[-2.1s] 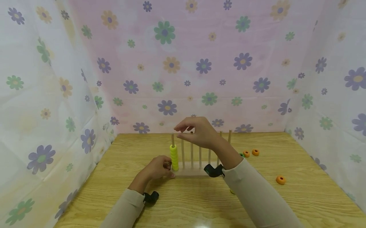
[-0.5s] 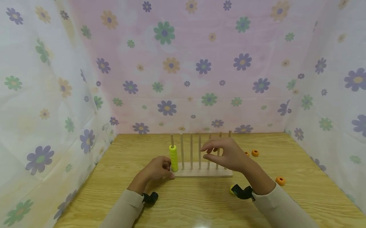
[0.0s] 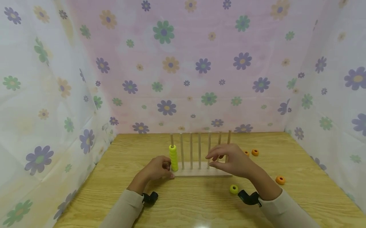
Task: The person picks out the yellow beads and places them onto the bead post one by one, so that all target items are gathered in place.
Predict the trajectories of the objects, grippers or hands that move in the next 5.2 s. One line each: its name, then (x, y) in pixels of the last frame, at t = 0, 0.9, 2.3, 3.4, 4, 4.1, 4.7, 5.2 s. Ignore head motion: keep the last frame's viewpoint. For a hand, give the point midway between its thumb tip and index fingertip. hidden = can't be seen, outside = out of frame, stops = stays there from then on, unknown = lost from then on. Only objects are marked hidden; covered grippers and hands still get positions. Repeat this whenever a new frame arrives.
right hand: (211, 163) (226, 176) (239, 186) (238, 190) stops

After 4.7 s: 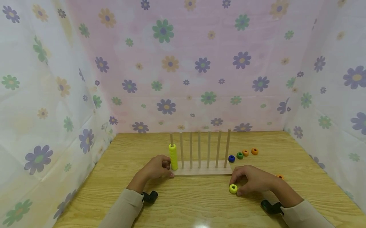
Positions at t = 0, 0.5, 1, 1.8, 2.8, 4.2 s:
yellow bead: (233, 189) (232, 187) (232, 186) (232, 185) (228, 175) (208, 151)
right hand: (238, 190) (237, 189) (237, 189) (237, 188) (233, 178) (211, 153)

